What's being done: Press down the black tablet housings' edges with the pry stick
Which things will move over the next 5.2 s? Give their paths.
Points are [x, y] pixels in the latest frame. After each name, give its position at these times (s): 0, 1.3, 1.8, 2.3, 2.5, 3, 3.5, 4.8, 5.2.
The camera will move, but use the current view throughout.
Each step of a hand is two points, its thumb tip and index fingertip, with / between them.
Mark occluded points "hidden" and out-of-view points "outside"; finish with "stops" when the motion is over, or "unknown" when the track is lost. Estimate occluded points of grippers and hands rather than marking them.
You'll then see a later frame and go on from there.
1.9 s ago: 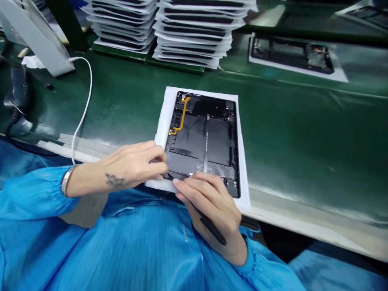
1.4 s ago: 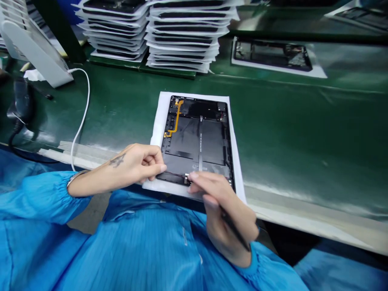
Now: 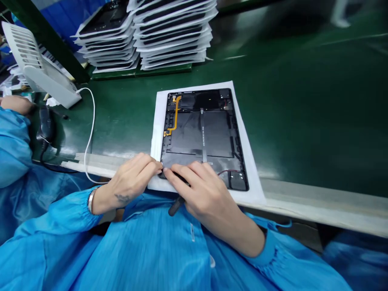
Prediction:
black tablet housing on white sheet: [202, 137] [202, 137] [196, 136] [188, 138] [186, 139] [183, 134] [182, 133] [191, 136] [185, 137]
black pry stick: [178, 205] [190, 189] hidden hidden hidden hidden hidden [210, 232] [217, 184]
left hand: [157, 171]/[162, 171] [153, 181]/[162, 171] [157, 177]/[166, 156] [161, 178]/[168, 156] [161, 179]/[168, 156] [160, 178]/[168, 157] [161, 177]/[168, 157] [154, 177]/[165, 170] [163, 184]/[173, 171]
right hand: [178, 180]/[166, 172] [168, 199]/[170, 156] [188, 173]/[170, 165] [177, 172]/[166, 168] [175, 172]/[166, 168] [166, 176]/[170, 177] [164, 175]/[170, 178] [191, 191]/[177, 180] [183, 173]/[172, 172]

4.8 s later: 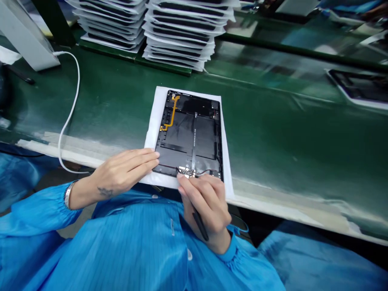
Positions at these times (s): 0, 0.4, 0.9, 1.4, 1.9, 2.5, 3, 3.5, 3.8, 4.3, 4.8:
black tablet housing on white sheet: [191, 135] [189, 135] [189, 135] [190, 135] [190, 134] [193, 135] [195, 134] [212, 140] [203, 120] hidden outside
black pry stick: [199, 221] [214, 180] [195, 178] [223, 191] [206, 211] [217, 187] [181, 187] [166, 181] [163, 183] [161, 185] [158, 186]
left hand: [146, 170]/[159, 164] [154, 178]/[166, 165] [157, 184]/[163, 167] [156, 174]/[163, 166] [164, 175]/[172, 166] [135, 163]/[149, 159] [144, 179]/[148, 176] [142, 128]/[144, 144] [150, 103]/[142, 112] outside outside
right hand: [181, 186]/[173, 174] [181, 168]/[172, 167] [168, 167]/[161, 168] [193, 176]/[185, 175] [185, 186]/[177, 183] [191, 171]/[180, 168] [188, 177]/[176, 175] [186, 173]/[168, 174] [181, 171]/[161, 168] unknown

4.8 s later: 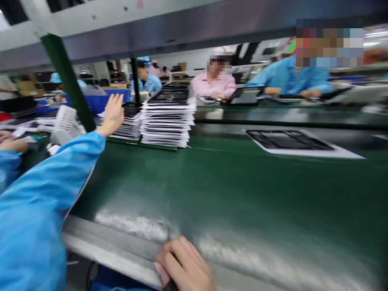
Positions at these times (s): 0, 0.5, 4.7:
black pry stick: [143, 284] [142, 286] [195, 182]
left hand: [123, 110]/[124, 99] [214, 211]/[226, 200] unknown

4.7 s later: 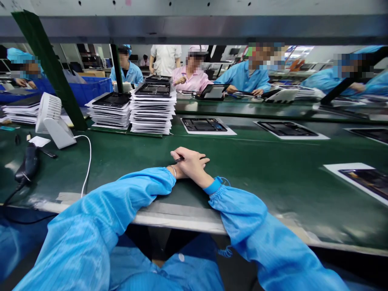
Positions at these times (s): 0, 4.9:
black pry stick: [180, 159] [225, 128]
right hand: [171, 151]/[171, 157] [220, 131]/[225, 129]

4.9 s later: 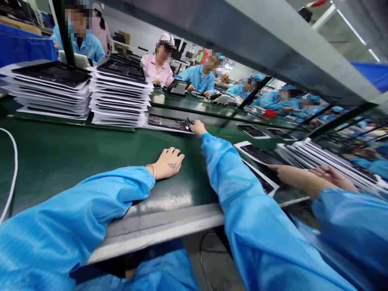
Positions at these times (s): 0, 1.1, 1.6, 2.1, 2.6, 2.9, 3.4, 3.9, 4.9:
black tablet housing on white sheet: [261, 179] [261, 179] [252, 186] [250, 173] [252, 177] [252, 179] [243, 186] [143, 192] [133, 197]
black pry stick: [190, 122] [255, 269] hidden hidden hidden hidden hidden [158, 262] [126, 258]
left hand: [179, 161]/[182, 158] [202, 222]/[211, 221] [205, 220]/[209, 215] [202, 219]/[211, 217] [200, 219]/[211, 218] [202, 222]/[211, 219] [231, 176]/[220, 185] [126, 190]/[124, 183] [101, 244]/[111, 244]
right hand: [186, 124]/[190, 123] [247, 254]/[236, 243] [272, 217]/[259, 199] [260, 202]/[251, 199] [281, 214]/[265, 209] [275, 209]/[266, 211] [238, 209]/[231, 211] [156, 240]/[145, 237] [121, 234]/[112, 242]

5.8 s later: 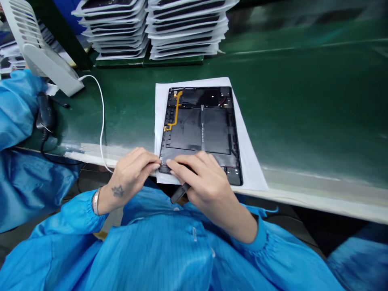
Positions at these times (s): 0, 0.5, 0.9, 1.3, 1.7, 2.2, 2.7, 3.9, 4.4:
black tablet housing on white sheet: [200, 132] [203, 130] [202, 131] [193, 133] [185, 134] [178, 132] [177, 130] [174, 141] [183, 138]
black pry stick: [180, 193] [173, 195] [171, 193] hidden hidden hidden hidden [248, 192] [210, 230]
left hand: [157, 162]/[160, 165] [156, 164]/[161, 163] [147, 168]/[159, 162] [154, 172]/[159, 164] [162, 173]/[169, 150] [162, 173]/[168, 151] [162, 172]/[168, 152] [148, 173]/[153, 156] [150, 172]/[159, 164]
right hand: [179, 169]/[165, 164] [174, 172]/[166, 165] [173, 172]/[165, 165] [176, 176]/[176, 141] [182, 168]/[161, 159] [185, 168]/[164, 161] [167, 171]/[167, 167] [219, 170]/[201, 147] [184, 197]/[172, 181]

